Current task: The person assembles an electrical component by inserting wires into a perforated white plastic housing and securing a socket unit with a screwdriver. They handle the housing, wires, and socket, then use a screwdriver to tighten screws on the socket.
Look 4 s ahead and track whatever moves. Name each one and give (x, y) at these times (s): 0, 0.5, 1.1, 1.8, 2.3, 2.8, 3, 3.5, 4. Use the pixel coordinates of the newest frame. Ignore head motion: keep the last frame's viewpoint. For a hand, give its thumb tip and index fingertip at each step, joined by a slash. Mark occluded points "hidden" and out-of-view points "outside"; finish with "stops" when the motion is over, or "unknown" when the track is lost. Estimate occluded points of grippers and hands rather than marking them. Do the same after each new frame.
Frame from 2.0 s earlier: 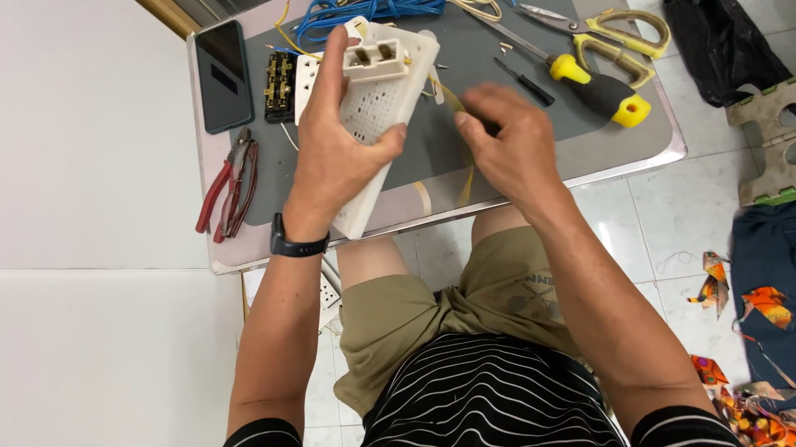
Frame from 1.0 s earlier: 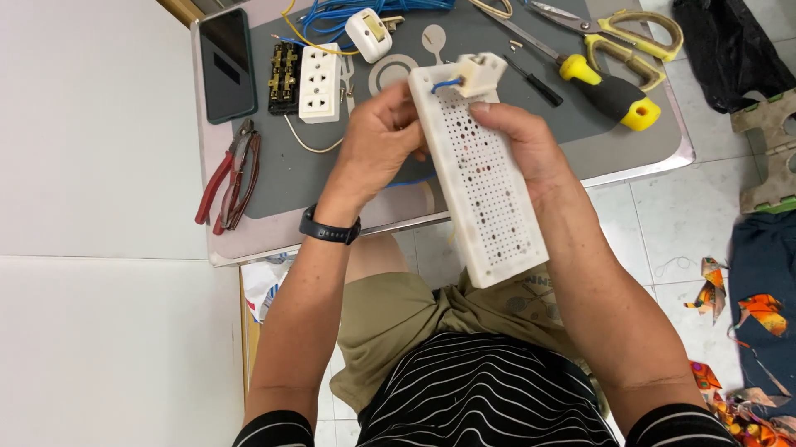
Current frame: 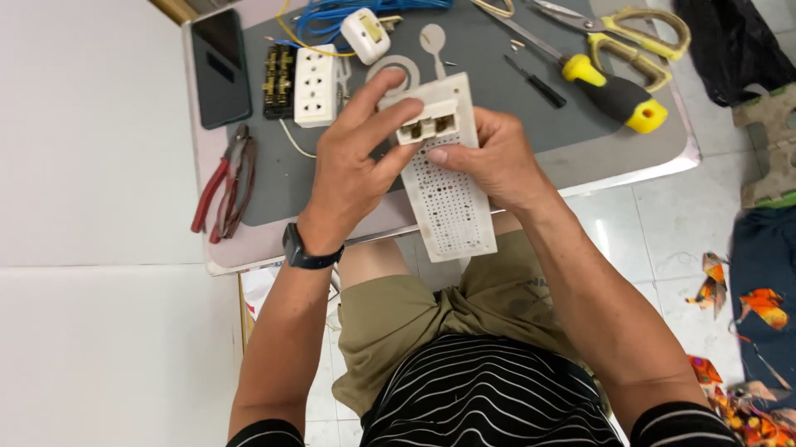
white perforated plastic housing: (445, 176) (441, 179) (426, 188) (435, 191) (428, 195) stops
small white socket with brass contacts: (428, 125) (418, 129) (386, 120) (384, 123) hidden hidden hidden hidden hidden
yellow and black screwdriver: (599, 86) (599, 86) (599, 86) (599, 86) (610, 82) (678, 94) (726, 96) (658, 111) (637, 112)
small metal screw: (450, 63) (450, 63) (450, 63) (450, 63) (450, 63) (458, 39) (461, 28) outside outside
left hand: (416, 134)/(421, 104) (402, 142)/(411, 115) (386, 138)/(383, 112) (379, 141)/(379, 121) (413, 54)/(416, 54) (440, 68)/(450, 59) (445, 47)/(458, 54) outside outside
right hand: (433, 150)/(432, 127) (429, 144)/(421, 136) (409, 142)/(429, 131) (550, 77)/(561, 60) (606, 119)/(643, 78) (701, 107)/(723, 78) (768, 121)/outside (722, 135)/(727, 124) (697, 141)/(715, 127)

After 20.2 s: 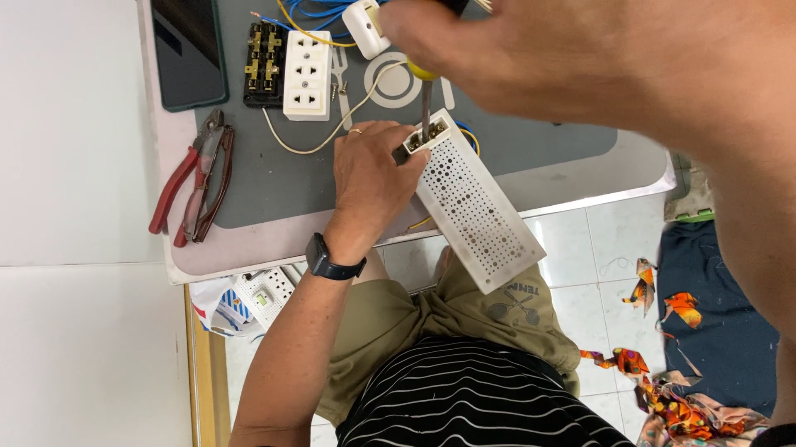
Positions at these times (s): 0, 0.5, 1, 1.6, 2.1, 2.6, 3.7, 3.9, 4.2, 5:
white perforated plastic housing: (473, 202) (472, 204) (487, 186) (509, 160) stops
small white socket with brass contacts: (425, 135) (426, 134) (453, 114) (501, 75) (515, 75) (515, 75) (515, 75) hidden hidden hidden
yellow and black screwdriver: hidden hidden outside (601, 108) (615, 111) (611, 98) (628, 123) stops
cream plastic socket cover: hidden hidden (414, 9) (414, 9) (435, 16) (457, 23) (520, 16) (512, 58) (498, 71) (488, 79)
white switch with cream rocker: (366, 25) (366, 25) (366, 25) (366, 25) (405, 21) (454, 17) (382, 11) stops
short yellow wire: (474, 140) (474, 140) (433, 218) (535, 114) stops
left hand: (422, 156)/(418, 137) (422, 154)/(413, 132) (437, 128)/(435, 98) (477, 94)/(476, 58) (416, 18)/(406, 6) outside (503, 29)/(492, 17) (505, 76)/(498, 58) (492, 88)/(493, 73) (478, 96)/(486, 69)

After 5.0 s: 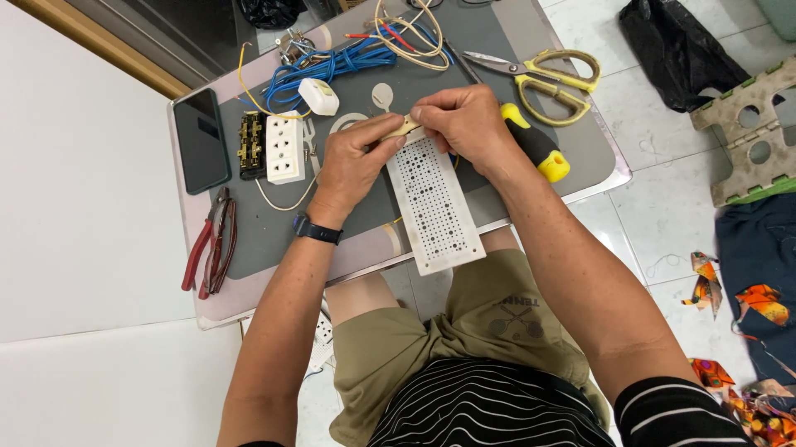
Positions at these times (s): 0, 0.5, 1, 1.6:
right hand: (413, 109)/(411, 116) (419, 103)/(426, 130) (421, 110)/(420, 133) (415, 117)/(414, 99)

